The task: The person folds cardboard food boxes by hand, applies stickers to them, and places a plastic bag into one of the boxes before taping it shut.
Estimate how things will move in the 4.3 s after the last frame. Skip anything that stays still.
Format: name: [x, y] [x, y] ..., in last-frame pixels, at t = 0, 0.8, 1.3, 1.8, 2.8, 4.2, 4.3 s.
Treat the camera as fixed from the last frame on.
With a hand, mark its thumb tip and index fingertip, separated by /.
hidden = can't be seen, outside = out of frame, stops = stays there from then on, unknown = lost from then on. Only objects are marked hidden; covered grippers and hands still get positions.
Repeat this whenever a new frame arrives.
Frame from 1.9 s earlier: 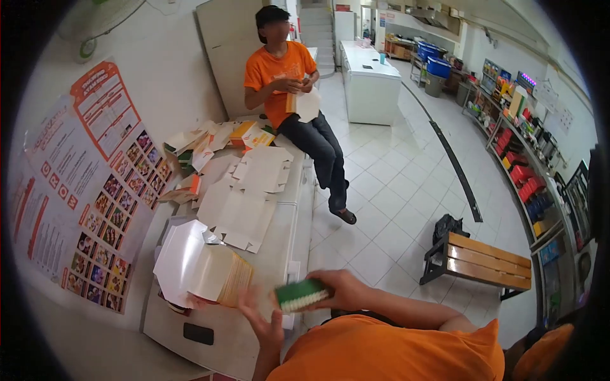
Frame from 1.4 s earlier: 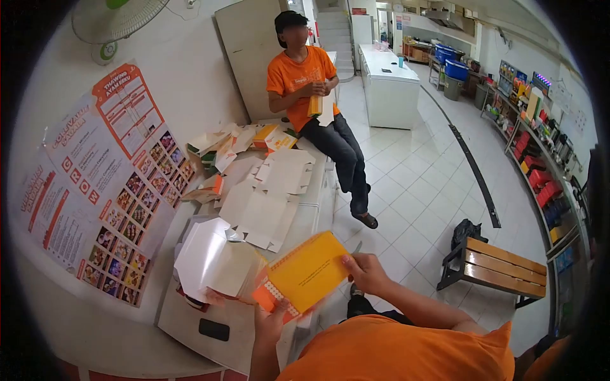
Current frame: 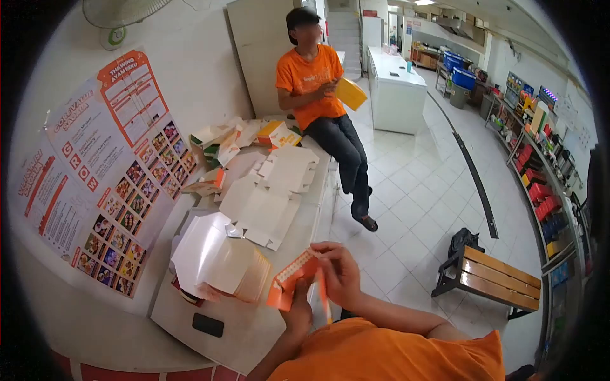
orange, yellow and green food box: [300, 281] [295, 263] [311, 312] [319, 283] [213, 235] [222, 268] [223, 267]
left hand: [299, 276]/[297, 265] [308, 276]/[313, 277] [317, 308]/[308, 280] [339, 299]/[317, 277] [218, 285]/[198, 278] [226, 296]/[223, 285] [225, 290]/[218, 281]
right hand: [319, 258]/[320, 254] [314, 285]/[318, 254] [328, 308]/[327, 302] [327, 273]/[324, 281] [223, 234]/[224, 224] [230, 239]/[230, 234] [231, 240]/[231, 236]

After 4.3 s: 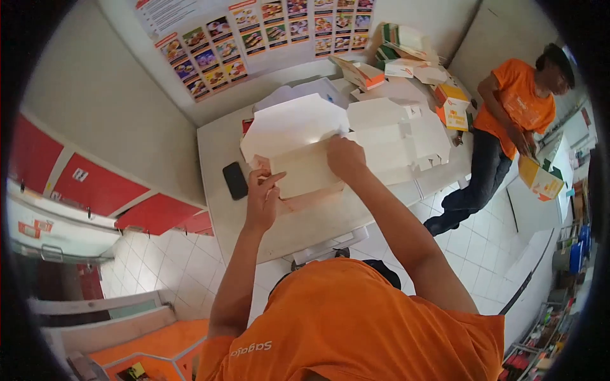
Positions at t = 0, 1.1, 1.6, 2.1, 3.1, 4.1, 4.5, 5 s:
orange, yellow and green food box: [301, 164] [386, 196] hidden hidden hidden hidden hidden hidden
left hand: [280, 187]/[283, 173] [377, 211]/[374, 199] [395, 195]/[402, 185] [392, 264]/[407, 259] [260, 325]/[269, 321] [246, 322]/[258, 313] [249, 324]/[264, 314] outside
right hand: [333, 148]/[338, 144] [372, 250]/[385, 237] [306, 361]/[314, 361] outside outside outside unknown

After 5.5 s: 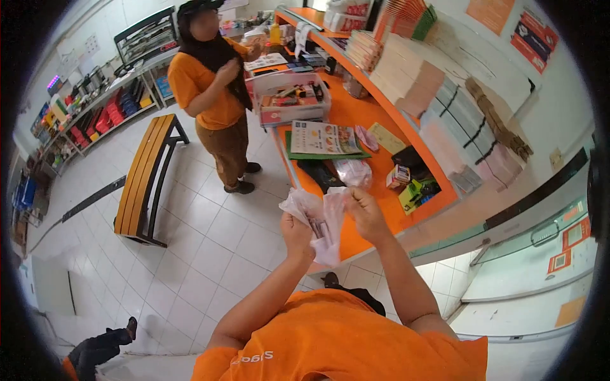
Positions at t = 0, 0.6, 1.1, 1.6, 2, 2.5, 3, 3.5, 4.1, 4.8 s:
translucent plastic bag with contents: [319, 219] [369, 213] [378, 219] [383, 243] [373, 233] [382, 241] [370, 245] [368, 237] [371, 240] [357, 238]
left hand: [304, 204]/[306, 197] [326, 198]/[336, 203] [340, 213]/[351, 218] [369, 239]/[368, 224] [369, 245]/[363, 238] [371, 243]/[370, 237] [348, 263]/[352, 261] [349, 248]/[348, 247] [354, 239]/[353, 238] [350, 246]/[340, 240]
right hand: [346, 195]/[345, 204] [380, 221]/[374, 211] [391, 201]/[386, 206] [390, 241]/[390, 237] [369, 235]/[369, 229] [380, 242]/[375, 251] [382, 237]/[381, 233] [381, 227]/[381, 221] [382, 256]/[373, 227] [359, 236]/[351, 228]

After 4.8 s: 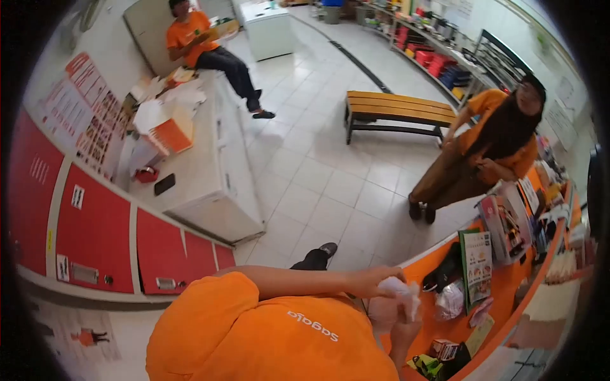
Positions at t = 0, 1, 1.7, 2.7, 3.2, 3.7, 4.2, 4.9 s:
stack of nested food boxes: [174, 140] [174, 131] [172, 123] [177, 133] [179, 134] stops
translucent plastic bag with contents: [400, 297] [311, 121] [237, 116] [153, 106] [150, 108] [159, 107] stops
left hand: [394, 289]/[399, 280] [186, 104]/[165, 98] [179, 126]/[172, 123] [176, 127]/[167, 122] [176, 126]/[168, 120] [207, 157]/[193, 141] [216, 178]/[212, 163] [285, 65]/[280, 46]
right hand: [400, 302]/[407, 294] [333, 122]/[332, 129] [244, 99]/[251, 97] [139, 110]/[146, 105] [148, 120]/[154, 105] [209, 147]/[214, 129] [290, 204]/[300, 207] [323, 82]/[333, 60]

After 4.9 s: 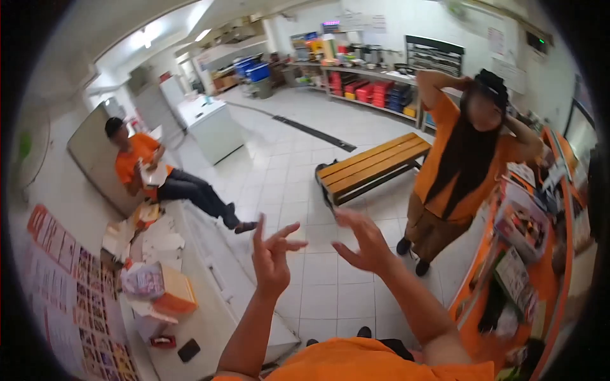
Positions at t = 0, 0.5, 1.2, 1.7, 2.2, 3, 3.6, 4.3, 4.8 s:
translucent plastic bag with contents: [143, 281] [143, 281] [143, 281] [143, 281] [152, 286] [151, 288] [146, 284] [148, 283] [130, 266]
left hand: [281, 238]/[261, 212] [277, 335]/[281, 330] [214, 274]/[216, 270] [131, 278]/[123, 282] [129, 281]/[122, 276] [126, 283]/[123, 280] [124, 277]/[119, 273] [123, 275]/[120, 274] [111, 255]/[108, 256]
right hand: [334, 241]/[338, 211] [405, 310]/[410, 303] [360, 294]/[362, 289] [351, 287]/[355, 286] [333, 280]/[336, 277] [354, 264]/[357, 255] [375, 243]/[396, 239] [356, 281]/[357, 279] [352, 267]/[353, 265]

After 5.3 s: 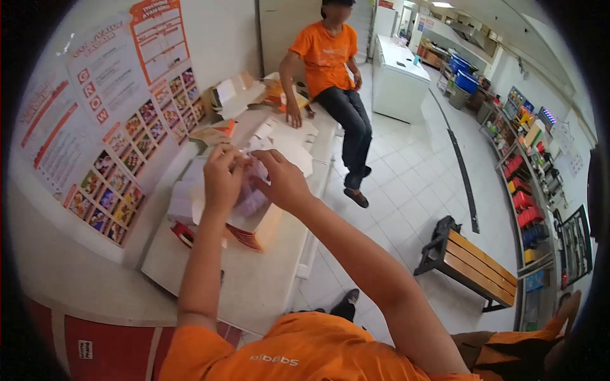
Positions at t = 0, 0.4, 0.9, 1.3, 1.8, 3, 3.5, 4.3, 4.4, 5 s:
translucent plastic bag with contents: [250, 186] [238, 185] [240, 174] [226, 199] [233, 217] [261, 216] [263, 215] [267, 214] [256, 221] [256, 248]
red tape dispenser: [183, 233] [183, 233] [183, 233] [183, 233] [183, 233] [242, 172] [265, 181] [238, 221] [222, 217] [238, 232]
left hand: [242, 158]/[236, 155] [215, 179]/[210, 174] [221, 185]/[218, 175] [208, 191]/[205, 186] [187, 235]/[179, 235] [242, 191]/[202, 143] [270, 203]/[236, 181] [206, 236]/[207, 224] [203, 235]/[202, 224] [213, 241]/[216, 235]
right hand: [260, 176]/[260, 161] [262, 151]/[265, 150] [269, 130]/[273, 133] [242, 192]/[233, 178] [250, 189]/[248, 187] [319, 162]/[326, 144] [287, 207]/[277, 192] [248, 215]/[217, 183] [236, 212]/[205, 187] [245, 216]/[220, 207]

